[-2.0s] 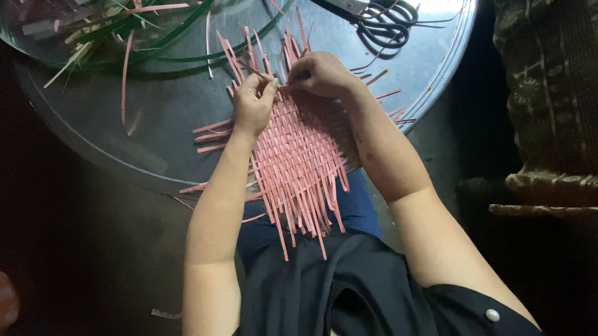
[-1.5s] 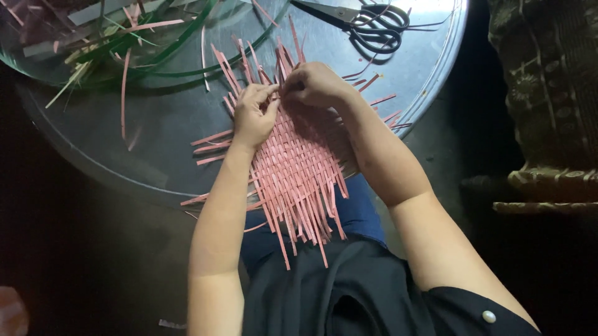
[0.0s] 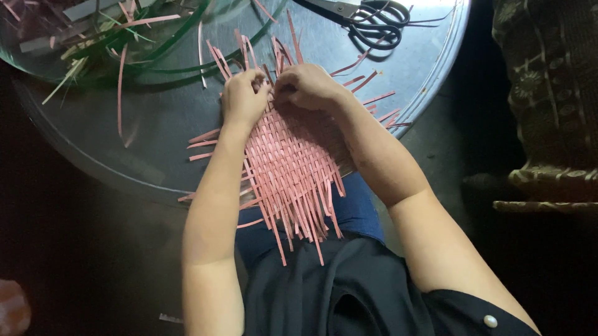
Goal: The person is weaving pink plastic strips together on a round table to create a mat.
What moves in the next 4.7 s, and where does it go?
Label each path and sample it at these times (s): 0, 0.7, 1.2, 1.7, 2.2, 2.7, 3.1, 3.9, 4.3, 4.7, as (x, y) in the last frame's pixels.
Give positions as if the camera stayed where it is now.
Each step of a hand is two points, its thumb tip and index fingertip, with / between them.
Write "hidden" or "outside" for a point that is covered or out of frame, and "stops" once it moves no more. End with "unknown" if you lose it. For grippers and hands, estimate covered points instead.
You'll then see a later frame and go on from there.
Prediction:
left hand: (268, 89)/(266, 81) (269, 98)/(269, 89) (261, 105)/(274, 86) (263, 102)/(264, 79) (260, 99)/(259, 84) (259, 82)/(258, 91) (268, 88)/(259, 92) (258, 97)/(270, 91) (264, 100)/(265, 102) (260, 114)/(262, 109)
right hand: (283, 96)/(273, 94) (278, 98)/(276, 96) (279, 97)/(274, 95) (276, 96)/(277, 92) (269, 105)/(270, 98) stops

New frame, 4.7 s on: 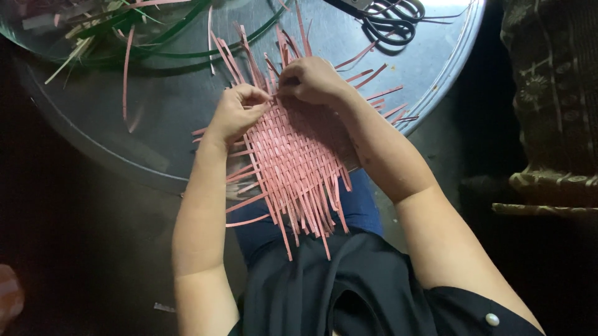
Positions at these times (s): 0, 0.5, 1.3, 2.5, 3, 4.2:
left hand: (269, 106)/(271, 102) (253, 79)/(254, 89) (262, 59)/(253, 66) (262, 84)/(255, 65) (263, 99)/(270, 95) (255, 96)/(253, 73)
right hand: (278, 93)/(279, 88) (278, 91)/(278, 88) (279, 93)/(281, 89) (280, 91)/(281, 89) (278, 92)/(282, 88) (318, 79)/(313, 79)

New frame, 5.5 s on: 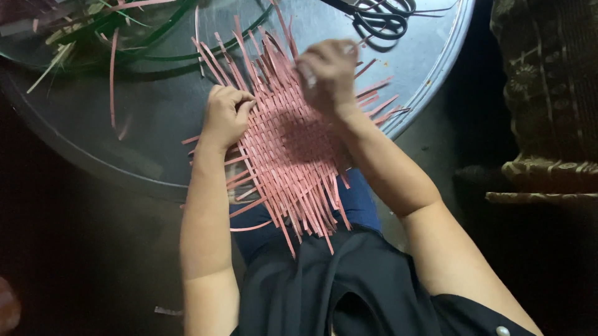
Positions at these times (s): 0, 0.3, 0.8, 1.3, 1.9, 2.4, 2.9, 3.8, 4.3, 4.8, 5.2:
left hand: (253, 100)/(255, 105) (251, 103)/(251, 102) (242, 102)/(240, 98) (230, 71)/(220, 95) (228, 85)/(225, 95) (228, 109)/(229, 115) (239, 107)/(241, 84) (229, 89)/(233, 84) (230, 94)/(227, 99) (227, 106)/(226, 110) (235, 108)/(240, 108)
right hand: (292, 61)/(297, 65) (260, 107)/(250, 94) (261, 104)/(255, 98) (261, 98)/(253, 94) (256, 98)/(253, 94) stops

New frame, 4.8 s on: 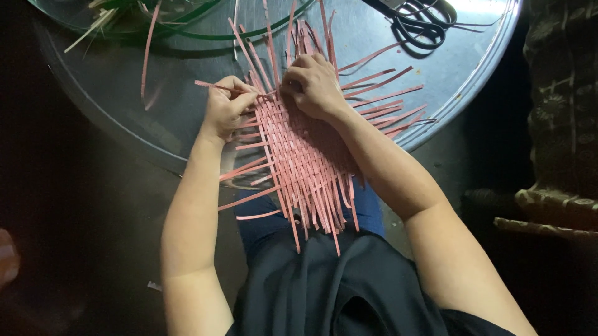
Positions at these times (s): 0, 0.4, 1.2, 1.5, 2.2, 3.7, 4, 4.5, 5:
left hand: (255, 93)/(254, 97) (263, 96)/(268, 97) (261, 94)/(265, 104) (258, 92)/(260, 102) (256, 98)/(259, 99) (257, 81)/(258, 79) (262, 79)/(252, 68) (263, 80)/(250, 63) (260, 77)/(248, 65)
right hand: (285, 88)/(284, 86) (282, 89)/(284, 83) (279, 88)/(281, 81) (282, 88)/(281, 81) (275, 93)/(268, 91) (278, 90)/(275, 90) stops

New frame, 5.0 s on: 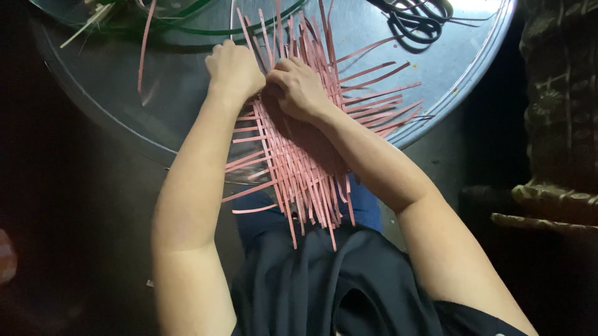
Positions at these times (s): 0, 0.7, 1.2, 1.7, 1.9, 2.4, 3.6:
left hand: (257, 73)/(245, 61) (250, 75)/(251, 73) (247, 86)/(256, 89) (251, 81)/(256, 75) (253, 82)/(256, 74) (256, 84)/(257, 69) (246, 81)/(252, 77)

